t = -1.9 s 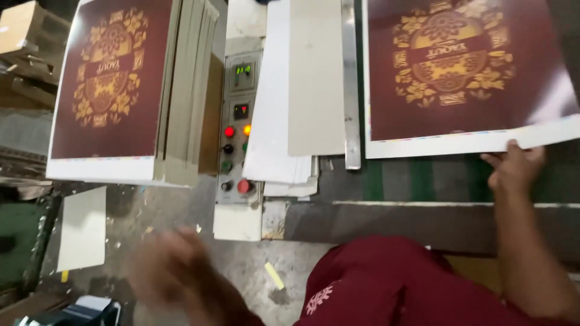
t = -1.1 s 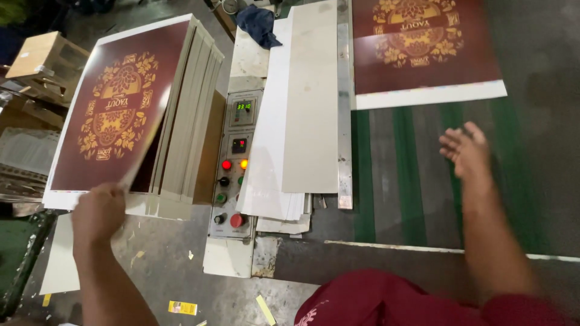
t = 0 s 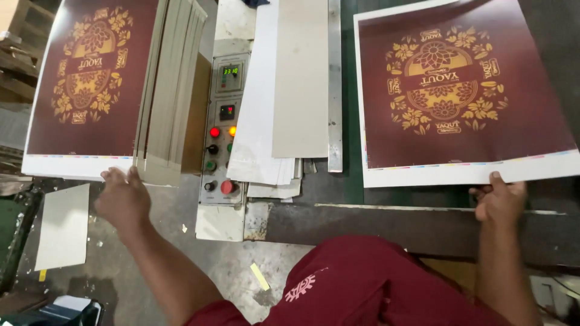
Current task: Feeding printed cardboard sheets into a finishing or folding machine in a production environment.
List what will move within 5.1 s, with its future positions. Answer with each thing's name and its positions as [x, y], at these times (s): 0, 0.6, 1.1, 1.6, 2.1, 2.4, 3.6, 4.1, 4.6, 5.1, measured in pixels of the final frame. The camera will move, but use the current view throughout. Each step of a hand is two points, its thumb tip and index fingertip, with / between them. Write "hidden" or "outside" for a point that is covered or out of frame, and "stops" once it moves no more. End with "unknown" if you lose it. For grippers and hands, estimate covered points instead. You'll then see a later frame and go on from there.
maroon and gold printed sheet: [441, 80] [416, 27] [375, 14] [375, 14] hidden hidden hidden hidden hidden hidden
maroon and gold printed sheet: [91, 63] [90, 76] [187, 109] [361, 97] [422, 89] [415, 61] [417, 5] hidden hidden hidden
maroon and gold printed sheet: hidden hidden [34, 112] [34, 112] [84, 80] [86, 86] [370, 110] [425, 104] [410, 57] [408, 38]
maroon and gold printed sheet: hidden hidden hidden hidden hidden [124, 123] [124, 123] [89, 74] [94, 95] [217, 143]
left hand: [133, 168]/[106, 169] [105, 173]/[105, 186] [315, 160]/[310, 160] [171, 142]/[169, 141] [118, 159]/[112, 164] [72, 157]/[71, 168] [161, 159]/[132, 155] [117, 160]/[111, 173] [126, 154]/[134, 169] [347, 175]/[342, 178]
right hand: [492, 170]/[500, 163] [457, 96]/[456, 92] [349, 170]/[346, 159] [435, 179]/[439, 171] [475, 177]/[484, 168] [461, 134]/[465, 128] [450, 188]/[457, 173] [486, 192]/[496, 185] [459, 128]/[462, 122] [353, 202]/[349, 183]

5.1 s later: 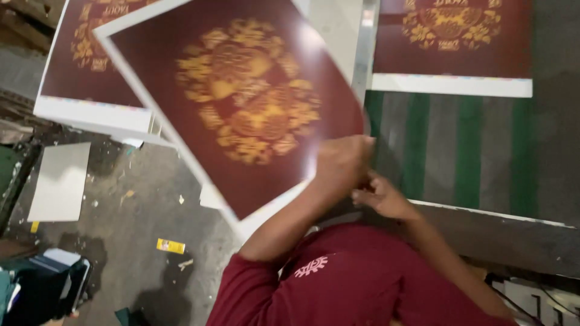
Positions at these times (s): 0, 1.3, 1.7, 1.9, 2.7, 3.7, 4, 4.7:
maroon and gold printed sheet: [249, 92] [445, 90] [427, 50] [362, 75] hidden hidden hidden hidden
maroon and gold printed sheet: [89, 41] [99, 43] [131, 59] [56, 157] [335, 105] [461, 70] [442, 32] [442, 32]
maroon and gold printed sheet: hidden [145, 74] [145, 74] hidden hidden [122, 45] [177, 83] [352, 103]
left hand: [365, 150]/[360, 153] [103, 102]/[101, 112] [203, 123]/[202, 129] [267, 149]/[262, 152] [173, 110]/[165, 111] [126, 111]/[127, 125] [256, 146]/[255, 151] [251, 115]/[251, 117]
right hand: [359, 185]/[357, 166] [487, 186]/[499, 180] [473, 135]/[473, 131] [421, 149]/[424, 139] [438, 161]/[438, 149] [491, 162]/[491, 157] [429, 169]/[431, 159] [437, 186]/[438, 182]

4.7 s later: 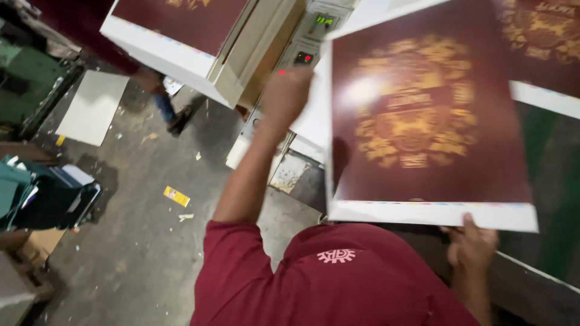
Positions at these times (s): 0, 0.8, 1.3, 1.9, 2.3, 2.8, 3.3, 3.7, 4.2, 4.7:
maroon and gold printed sheet: [413, 101] [520, 139] [543, 77] outside outside outside hidden hidden hidden hidden
maroon and gold printed sheet: [181, 14] outside outside [439, 70] [470, 94] [551, 128] outside outside stops
maroon and gold printed sheet: hidden outside outside outside outside outside outside [378, 44] [412, 105] [503, 137]
left hand: [306, 84]/[306, 86] [175, 31]/[172, 40] [300, 89]/[289, 104] [455, 186]/[439, 172] [252, 63]/[249, 56] [202, 59]/[185, 62] [205, 44]/[204, 59] [360, 139]/[355, 143] [385, 140]/[389, 126] [217, 49]/[188, 35]
right hand: [467, 213]/[468, 209] [527, 260]/[541, 253] [538, 189]/[542, 187] [408, 189]/[406, 186] [494, 208]/[501, 200] [534, 257]/[546, 253] [530, 198]/[530, 194] [450, 198]/[452, 188] [434, 196]/[432, 190] [533, 260]/[548, 254]

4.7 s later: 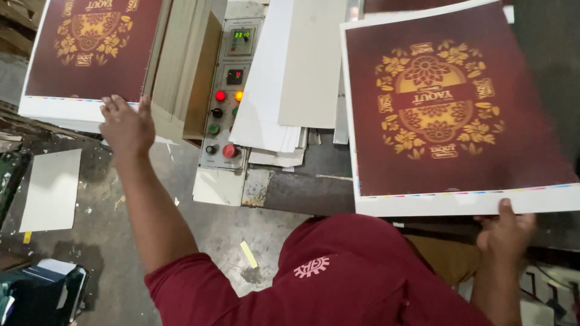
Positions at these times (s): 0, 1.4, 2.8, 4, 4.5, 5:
maroon and gold printed sheet: [433, 98] [440, 55] hidden hidden hidden hidden
maroon and gold printed sheet: [95, 14] [211, 142] [436, 97] outside hidden hidden
maroon and gold printed sheet: hidden [64, 152] [64, 152] outside [109, 34] [144, 13]
left hand: [145, 99]/[112, 95] [316, 168]/[311, 177] [139, 94]/[92, 82] [180, 98]/[166, 94] [160, 100]/[154, 91] [106, 74]/[122, 77]
right hand: [503, 199]/[514, 189] [334, 212]/[332, 184] [473, 190]/[485, 178] [392, 148]/[389, 137] [379, 155]/[373, 145] [332, 145]/[327, 128]

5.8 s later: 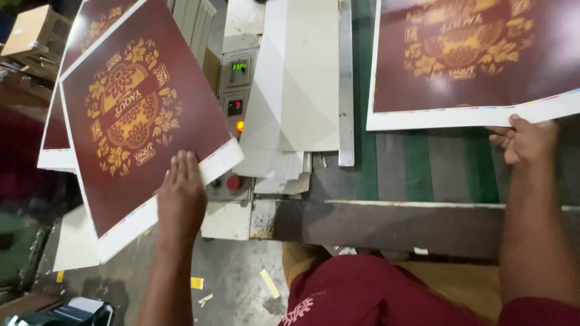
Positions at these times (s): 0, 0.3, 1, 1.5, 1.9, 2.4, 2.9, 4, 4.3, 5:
maroon and gold printed sheet: [464, 25] outside outside hidden hidden hidden hidden hidden hidden hidden
maroon and gold printed sheet: [130, 109] [127, 109] [94, 84] [319, 57] [438, 42] outside outside hidden hidden hidden
maroon and gold printed sheet: hidden hidden [137, 99] [137, 99] [137, 99] [127, 122] [100, 78] [454, 38] [436, 14] outside
maroon and gold printed sheet: hidden hidden hidden hidden hidden hidden [215, 144] [215, 144] [130, 126] [214, 80]
left hand: [192, 179]/[186, 154] [207, 205]/[190, 172] [158, 184]/[158, 179] [305, 168]/[302, 153] [220, 184]/[196, 160] [226, 209]/[204, 179] [185, 167]/[175, 157] [223, 190]/[199, 169] [225, 204]/[204, 181] [333, 162]/[320, 144]
right hand: [512, 117]/[519, 105] [498, 69]/[499, 60] [389, 91]/[386, 82] [418, 137]/[421, 123] [517, 122]/[529, 108] [497, 45]/[494, 43] [382, 116]/[379, 103] [533, 122]/[553, 110] [511, 76]/[523, 67] [350, 154]/[341, 137]

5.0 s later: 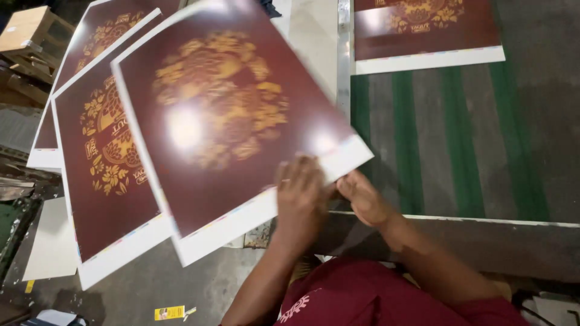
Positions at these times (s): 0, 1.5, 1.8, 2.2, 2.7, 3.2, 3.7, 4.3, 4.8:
maroon and gold printed sheet: [222, 98] [434, 48] [432, 31] [432, 31] hidden hidden hidden hidden hidden
maroon and gold printed sheet: [111, 136] [140, 128] [147, 108] [262, 102] [445, 109] [461, 97] [431, 47] [375, 14] [375, 14]
maroon and gold printed sheet: hidden [214, 150] [214, 150] [214, 150] [143, 123] [156, 129] [146, 131] [223, 98] [394, 100]
left hand: [327, 183]/[316, 165] [183, 193]/[178, 185] [215, 168]/[205, 158] [335, 204]/[321, 174] [226, 206]/[204, 177] [216, 201]/[211, 181] [215, 217]/[206, 189] [316, 189]/[308, 169] [168, 148]/[139, 139]
right hand: [344, 177]/[336, 159] [496, 133]/[506, 125] [397, 157]/[397, 144] [366, 172]/[363, 164] [537, 217]/[537, 209] [541, 195]/[555, 182] [494, 113]/[507, 105] [368, 172]/[364, 147] [491, 185]/[495, 177]

